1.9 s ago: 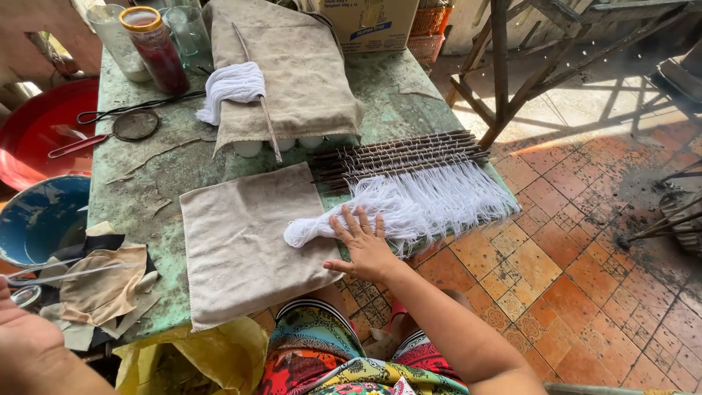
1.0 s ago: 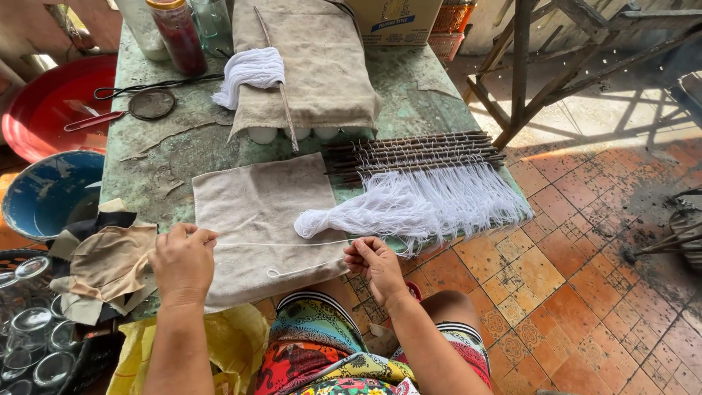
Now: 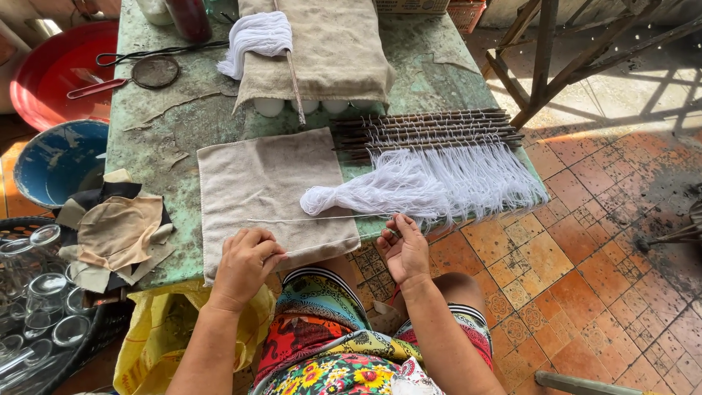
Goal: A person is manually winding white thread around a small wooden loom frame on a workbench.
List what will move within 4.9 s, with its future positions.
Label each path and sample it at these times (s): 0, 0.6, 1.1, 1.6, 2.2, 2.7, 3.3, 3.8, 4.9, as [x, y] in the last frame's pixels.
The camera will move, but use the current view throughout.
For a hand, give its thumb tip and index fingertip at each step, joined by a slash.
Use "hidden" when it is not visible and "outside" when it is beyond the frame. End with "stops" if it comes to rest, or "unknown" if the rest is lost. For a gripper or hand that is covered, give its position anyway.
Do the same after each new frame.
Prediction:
white thread strand: [324, 218] [316, 220] [312, 224] [338, 243] [354, 236] [357, 231] [331, 247] [345, 240] [355, 221]
left hand: [284, 255]/[279, 256] [253, 220]/[246, 224] [313, 217]/[317, 220] [362, 246]/[363, 240] [351, 237]/[351, 236] [352, 232]/[352, 230] [330, 236]/[331, 232] [337, 238]/[337, 234] [272, 176]/[275, 181]
right hand: [400, 218]/[397, 218] [389, 220]/[386, 221] [353, 233]/[354, 236] [352, 239]/[345, 239] [355, 228]/[353, 228] [378, 222]/[373, 231] [394, 230]/[388, 219] [362, 237]/[359, 247] [346, 217]/[350, 188]

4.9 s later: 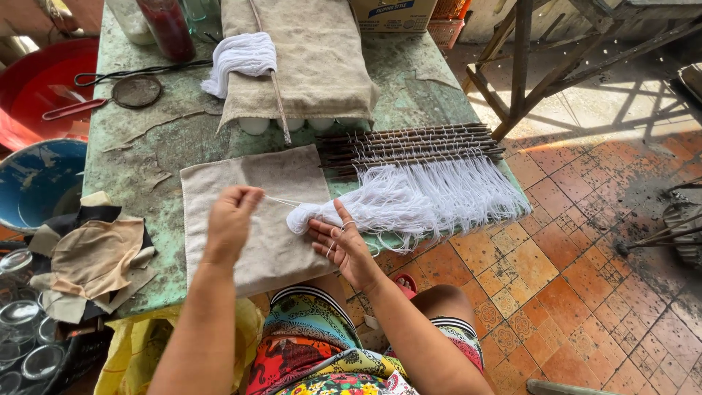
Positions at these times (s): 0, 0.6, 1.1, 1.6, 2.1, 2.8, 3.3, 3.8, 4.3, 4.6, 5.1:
white thread strand: [342, 234] [347, 184] [318, 233] [363, 270] [369, 271] [384, 255] [374, 241] [375, 241] [376, 240] [372, 246] [417, 231]
white thread strand: [280, 201] [118, 249] [227, 245] [294, 236] [303, 247] [320, 226] [328, 246] [328, 257] [341, 253] [335, 254] [340, 268]
left hand: [258, 192]/[261, 196] [197, 236]/[193, 236] [297, 247]/[288, 255] [219, 231]/[209, 241] [264, 255]/[258, 253] [248, 225]/[241, 228] [346, 242]/[349, 234] [354, 275]/[352, 275] [339, 253]/[339, 251] [337, 252]/[335, 248] [341, 251]/[343, 243]
right hand: [333, 231]/[337, 201] [308, 209]/[338, 155] [293, 248]/[294, 243] [381, 239]/[378, 238] [390, 238]/[384, 235] [409, 226]/[410, 227] [339, 242]/[339, 236] [339, 260]/[331, 262] [348, 243]/[348, 241] [345, 251]/[343, 246] [365, 270]/[359, 290]

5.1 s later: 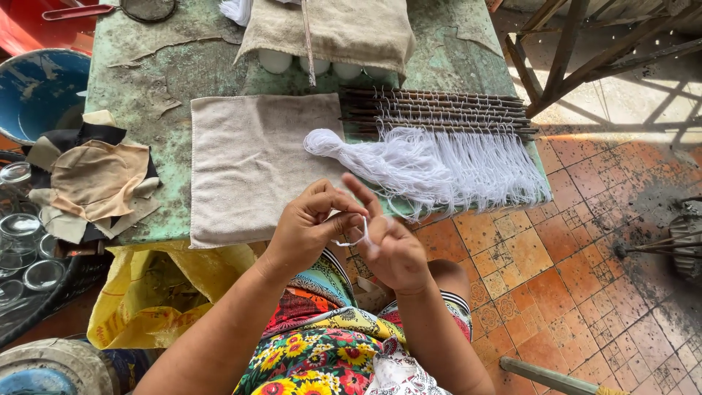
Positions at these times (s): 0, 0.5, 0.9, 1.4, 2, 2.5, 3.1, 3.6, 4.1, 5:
white thread strand: [442, 206] [488, 197] [376, 179] [376, 178] [377, 180] [351, 205] [341, 228] [558, 229] [378, 264] [399, 232]
white thread strand: hidden hidden hidden [301, 147] [87, 104] [307, 195] [322, 200] [611, 171] [372, 239] [312, 194]
white thread strand: hidden hidden hidden hidden [110, 115] [248, 199] [248, 203] [166, 108] [247, 140] [247, 140]
left hand: [359, 215]/[362, 207] [304, 167]/[304, 165] [300, 144]/[298, 147] [297, 150]/[295, 150] outside/[28, 94] [312, 198]/[314, 202] [320, 198]/[322, 203] [57, 94]/[61, 104] [319, 145]/[326, 144] [238, 186]/[236, 185]
right hand: [385, 238]/[375, 259] [494, 177]/[509, 149] [351, 185]/[368, 151] [349, 187]/[368, 152] [354, 185]/[364, 156] [328, 208]/[323, 197] [321, 210]/[322, 210] [631, 200]/[623, 202] [378, 249]/[373, 245] [405, 203]/[402, 201]

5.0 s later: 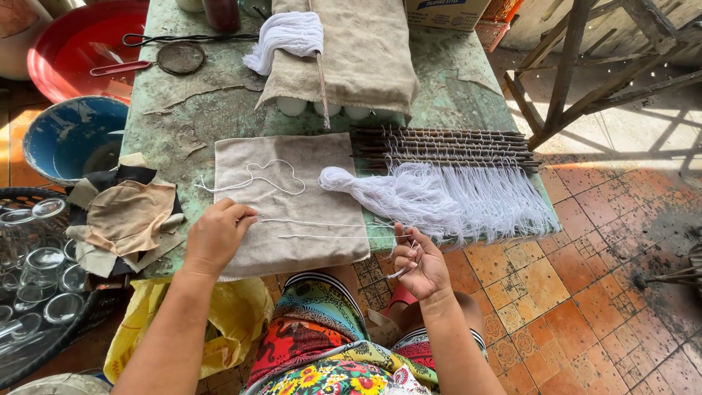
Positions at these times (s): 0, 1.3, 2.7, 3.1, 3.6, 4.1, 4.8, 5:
white thread strand: [408, 261] [424, 251] [422, 259] [425, 266] [410, 265] [441, 259] [488, 250] [419, 243]
white thread strand: [324, 225] [335, 251] [380, 253] [379, 255] [385, 259] [382, 279] hidden hidden
white thread strand: [261, 178] [261, 178] [261, 178] [261, 178] [261, 178] [261, 178] [261, 178] [277, 174]
left hand: [255, 218]/[253, 216] [308, 221]/[309, 227] [378, 256]/[377, 256] [380, 257]/[377, 262] [375, 259]/[375, 261] [382, 260]/[385, 257] [296, 195]/[294, 191] [300, 194]/[296, 197]
right hand: [414, 233]/[410, 230] [397, 242]/[399, 245] [389, 252]/[395, 252] [399, 271]/[397, 272] [407, 256]/[401, 262] [361, 322]/[360, 317] [472, 247]/[480, 203] [389, 253]/[392, 221]

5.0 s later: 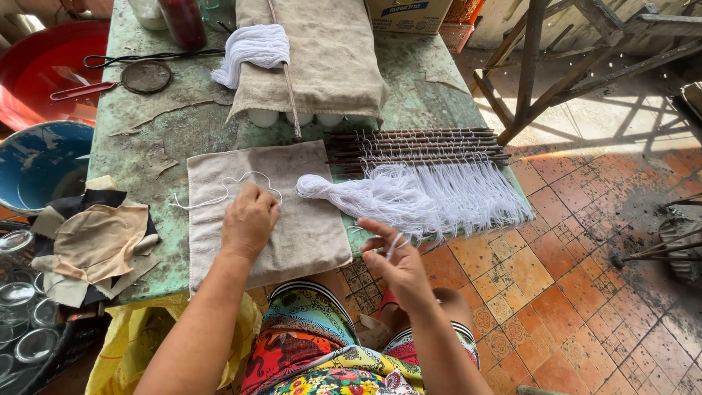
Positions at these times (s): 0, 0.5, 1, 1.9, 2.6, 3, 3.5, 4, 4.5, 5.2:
white thread strand: [395, 245] [371, 252] [394, 249] [403, 265] [392, 262] [370, 281] [418, 261] [423, 285] [418, 280] [430, 285]
white thread strand: [238, 188] [301, 226] [307, 243] [331, 215] [351, 247] [370, 257] [417, 253] [443, 271] [457, 276] hidden
left hand: [275, 206]/[272, 209] [287, 236]/[292, 241] [245, 226]/[246, 225] [265, 216]/[260, 220] [363, 256]/[365, 236] [371, 264]/[373, 262] [376, 256]/[378, 245] [393, 265]/[392, 262] [398, 269]/[397, 264] [407, 286]/[410, 282]
right hand: [366, 257]/[367, 225] [342, 252]/[339, 251] [377, 239]/[373, 241] [432, 232]/[422, 229] [364, 247]/[361, 243] [366, 258]/[364, 271] [387, 257]/[389, 260] [414, 267]/[405, 261] [433, 263]/[424, 263] [388, 299]/[399, 249]

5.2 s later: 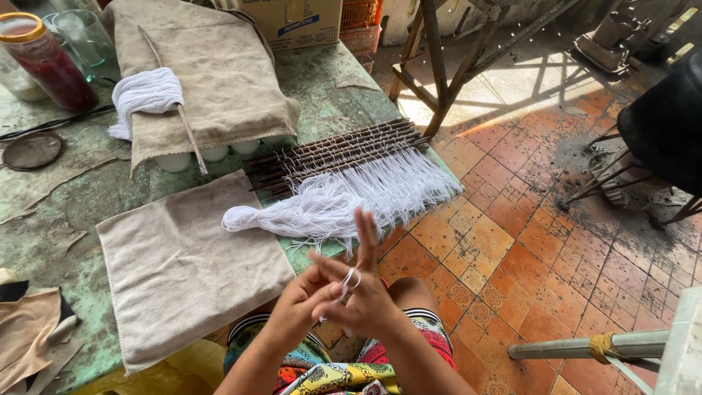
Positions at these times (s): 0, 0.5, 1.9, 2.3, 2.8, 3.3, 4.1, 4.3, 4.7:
white thread strand: [350, 282] [372, 205] [295, 236] [298, 271] [328, 272] [328, 275] [354, 260] [380, 239] [349, 262]
white thread strand: hidden hidden [18, 283] [211, 269] [251, 257] [260, 257] [281, 245] [278, 247] [273, 263]
left hand: [341, 289]/[346, 283] [225, 244]/[227, 244] [132, 255]/[126, 255] [274, 271]/[263, 278] [180, 272]/[172, 294] [204, 281]/[200, 282] [200, 262]/[195, 265] [202, 264]/[199, 266] [316, 262]/[325, 249]
right hand: [313, 308]/[311, 256] [347, 203]/[347, 190] [264, 245]/[264, 221] [270, 287]/[265, 274] [336, 241]/[333, 241] [338, 242]/[333, 241] [363, 230]/[366, 230] [360, 236]/[363, 232] [317, 265]/[319, 260]

